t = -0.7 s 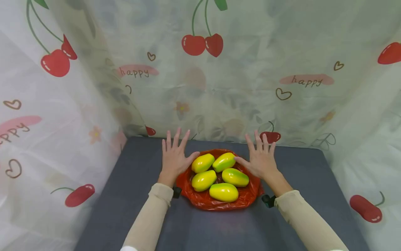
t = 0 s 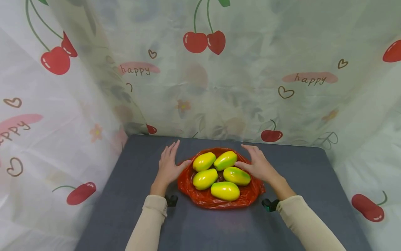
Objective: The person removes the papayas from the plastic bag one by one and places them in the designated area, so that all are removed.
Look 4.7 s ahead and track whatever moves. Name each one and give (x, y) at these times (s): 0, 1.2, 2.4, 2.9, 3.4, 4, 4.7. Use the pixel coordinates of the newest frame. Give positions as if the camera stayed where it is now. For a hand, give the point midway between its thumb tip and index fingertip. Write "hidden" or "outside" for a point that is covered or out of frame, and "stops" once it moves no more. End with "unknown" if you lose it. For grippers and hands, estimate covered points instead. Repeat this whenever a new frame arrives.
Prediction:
yellow-green papaya: (237, 176) (237, 176) (236, 175) (238, 174) (243, 168) (253, 161) (267, 157)
left hand: (186, 150) (187, 165) (185, 167) stops
right hand: (237, 153) (232, 166) (232, 169) (235, 168) (240, 162) (251, 154) (266, 150)

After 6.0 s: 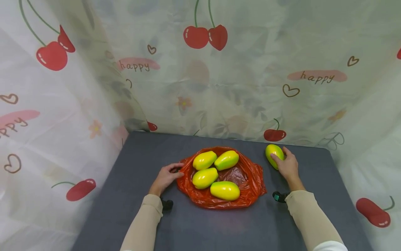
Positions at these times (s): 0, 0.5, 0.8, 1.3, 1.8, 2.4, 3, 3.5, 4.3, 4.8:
right hand: (275, 149) (273, 151) (273, 151) (271, 150) (266, 149) (257, 150) (245, 157) (234, 165) (226, 177) (224, 184)

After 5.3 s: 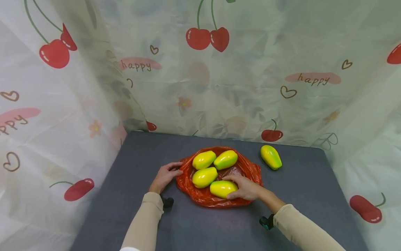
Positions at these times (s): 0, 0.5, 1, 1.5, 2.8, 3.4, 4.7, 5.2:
yellow-green papaya: (224, 190) (225, 188) (226, 182) (234, 169) (267, 152) (281, 148) (288, 159) (288, 159)
right hand: (224, 184) (224, 183) (227, 177) (235, 165) (267, 147) (282, 145) (290, 155) (289, 156)

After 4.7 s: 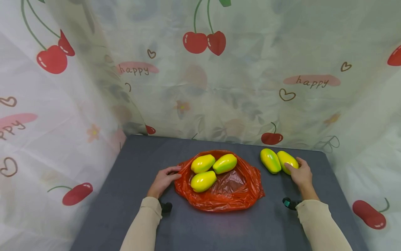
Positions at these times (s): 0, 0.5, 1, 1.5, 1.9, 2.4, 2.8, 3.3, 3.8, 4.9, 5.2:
right hand: (290, 158) (289, 159) (291, 155) (284, 150) (275, 146) (259, 150) (247, 155) unknown

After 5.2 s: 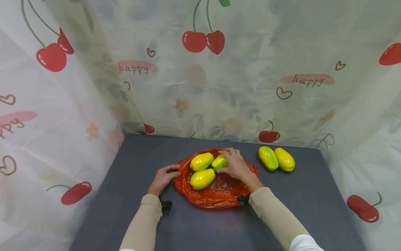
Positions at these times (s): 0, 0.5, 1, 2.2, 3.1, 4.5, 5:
yellow-green papaya: (223, 162) (223, 163) (223, 162) (230, 157) (261, 157) (304, 154) (306, 164)
right hand: (217, 160) (219, 161) (220, 160) (228, 155) (259, 155) (302, 151) (306, 160)

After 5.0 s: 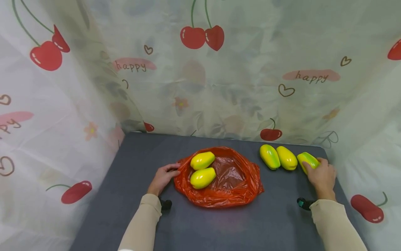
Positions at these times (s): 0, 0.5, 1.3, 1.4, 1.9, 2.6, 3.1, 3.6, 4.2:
right hand: (309, 159) (308, 162) (305, 157) (304, 155) (290, 150) (271, 150) (256, 156) (241, 162) (228, 161)

